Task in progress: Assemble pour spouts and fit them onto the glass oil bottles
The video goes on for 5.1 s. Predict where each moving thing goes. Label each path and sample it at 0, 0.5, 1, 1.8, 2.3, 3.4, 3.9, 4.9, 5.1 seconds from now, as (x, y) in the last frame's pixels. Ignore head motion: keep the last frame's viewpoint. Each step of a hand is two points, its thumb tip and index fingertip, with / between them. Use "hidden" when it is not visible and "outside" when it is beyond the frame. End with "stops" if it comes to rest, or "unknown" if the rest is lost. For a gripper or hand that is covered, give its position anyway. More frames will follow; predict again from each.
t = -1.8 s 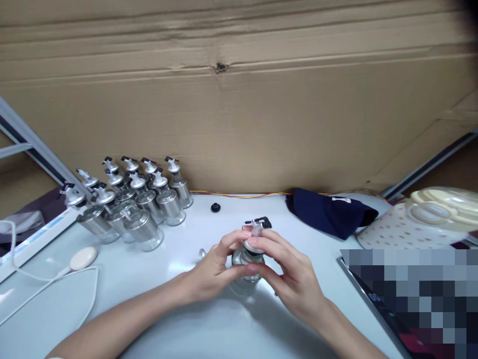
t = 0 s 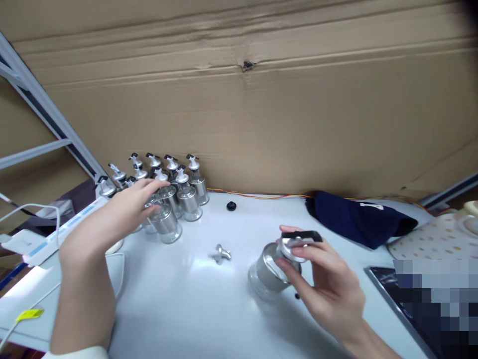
glass oil bottle with steel sleeve: (270, 271) (190, 233) (168, 219) stops
assembled silver and black pour spout: (294, 247) (189, 199) (158, 196) (153, 193) stops
glass oil bottle with steel sleeve: (165, 221) (137, 255) (160, 250) (190, 221) stops
silver spout body: (222, 253) (222, 253) (222, 253) (222, 253) (243, 257) (265, 258) (268, 257) stops
small black spout tip cap: (297, 296) (297, 296) (297, 296) (297, 296) (297, 296) (297, 296) (297, 296) (278, 251) (278, 251)
left hand: (161, 201)/(168, 186) (128, 232)/(142, 232) (151, 235)/(159, 241) (167, 214)/(193, 212) (243, 268)/(240, 268) (270, 281)/(274, 254) (269, 276)/(276, 265) stops
right hand: (283, 260)/(288, 253) (181, 214)/(184, 212) (170, 207)/(160, 206) (283, 229)/(277, 228) (301, 235)/(292, 238) (275, 263)/(267, 265) (308, 291)/(294, 290) (282, 252)/(280, 258) (282, 252)/(275, 255)

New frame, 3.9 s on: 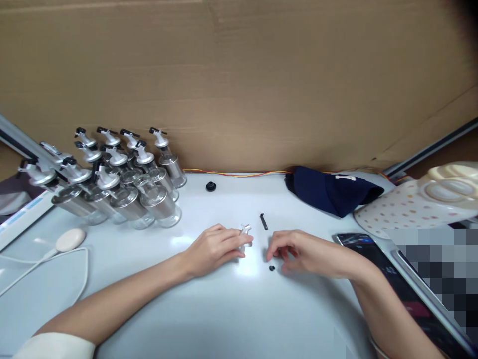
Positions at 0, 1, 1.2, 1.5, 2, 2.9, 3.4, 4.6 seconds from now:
silver spout body: (244, 235) (246, 238) (246, 238) (246, 238) (246, 240) (243, 234) (243, 232) (255, 224)
small black spout tip cap: (272, 267) (254, 230) (253, 229) (254, 228) (255, 231) (246, 222) (246, 220) (268, 220)
black ribbed rubber stopper: (211, 186) (211, 186) (211, 186) (211, 186) (211, 186) (211, 186) (211, 186) (231, 235)
left hand: (244, 255)/(252, 243) (245, 257)/(249, 244) (244, 258)/(248, 244) (243, 259)/(249, 245) (244, 260)/(248, 246) (242, 249)/(244, 234) (243, 252)/(245, 225) (227, 240)/(226, 239)
right hand: (281, 263)/(269, 264) (257, 231)/(255, 236) (257, 230)/(250, 234) (255, 231)/(246, 223) (256, 233)/(242, 233) (243, 235)/(242, 233) (241, 237)/(240, 233) (251, 233)/(255, 231)

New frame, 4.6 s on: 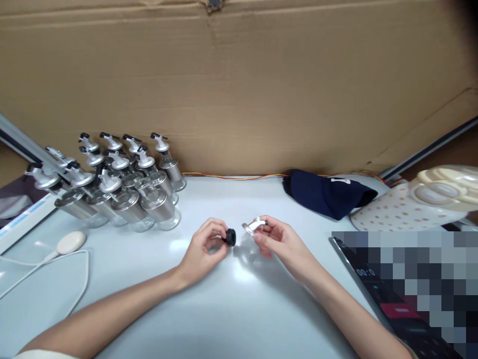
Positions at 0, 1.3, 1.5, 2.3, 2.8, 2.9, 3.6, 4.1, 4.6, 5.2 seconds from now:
silver spout body: (252, 226) (251, 243) (252, 245) (248, 245) (251, 240) (251, 239) (245, 235) (243, 236) (244, 239) (243, 241)
black ribbed rubber stopper: (230, 237) (242, 244) (242, 245) (238, 244) (242, 239) (241, 240) (242, 241) (241, 242) (242, 246) (242, 249)
left hand: (226, 242)/(225, 241) (243, 252)/(245, 246) (245, 254)/(246, 247) (242, 251)/(246, 247) (238, 244)/(239, 238) (239, 244)/(238, 237) (244, 246)/(236, 243) (246, 249)/(245, 259) (246, 253)/(238, 264) (240, 261)/(234, 264)
right hand: (248, 234)/(253, 233) (251, 239)/(254, 249) (251, 242)/(256, 252) (246, 240)/(248, 253) (249, 235)/(241, 249) (246, 236)/(239, 244) (241, 243)/(237, 244) (241, 244)/(237, 246) (246, 254)/(236, 250) (250, 260)/(239, 253)

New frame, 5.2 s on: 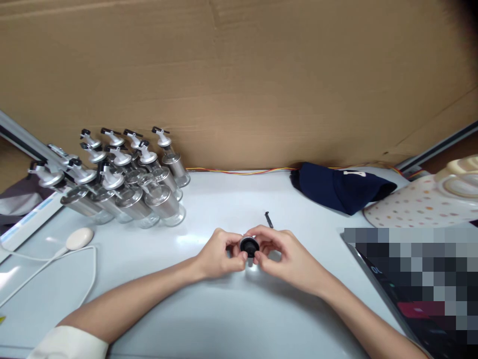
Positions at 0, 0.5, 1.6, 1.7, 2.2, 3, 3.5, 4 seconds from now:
black spout lever: (269, 219) (269, 219) (269, 219) (269, 219) (268, 218) (263, 212) (257, 219) (256, 219)
left hand: (247, 258)/(240, 261) (245, 264)/(235, 263) (255, 259)/(257, 233) (253, 253)/(258, 233) (257, 252)/(256, 238) (255, 256)/(242, 209) (255, 254)/(242, 204) (253, 253)/(250, 211)
right hand: (258, 257)/(245, 250) (259, 261)/(247, 254) (259, 251)/(263, 251) (262, 244)/(263, 244) (273, 225)/(275, 228) (274, 220)/(273, 226) (268, 224)/(258, 222) (267, 225)/(258, 224)

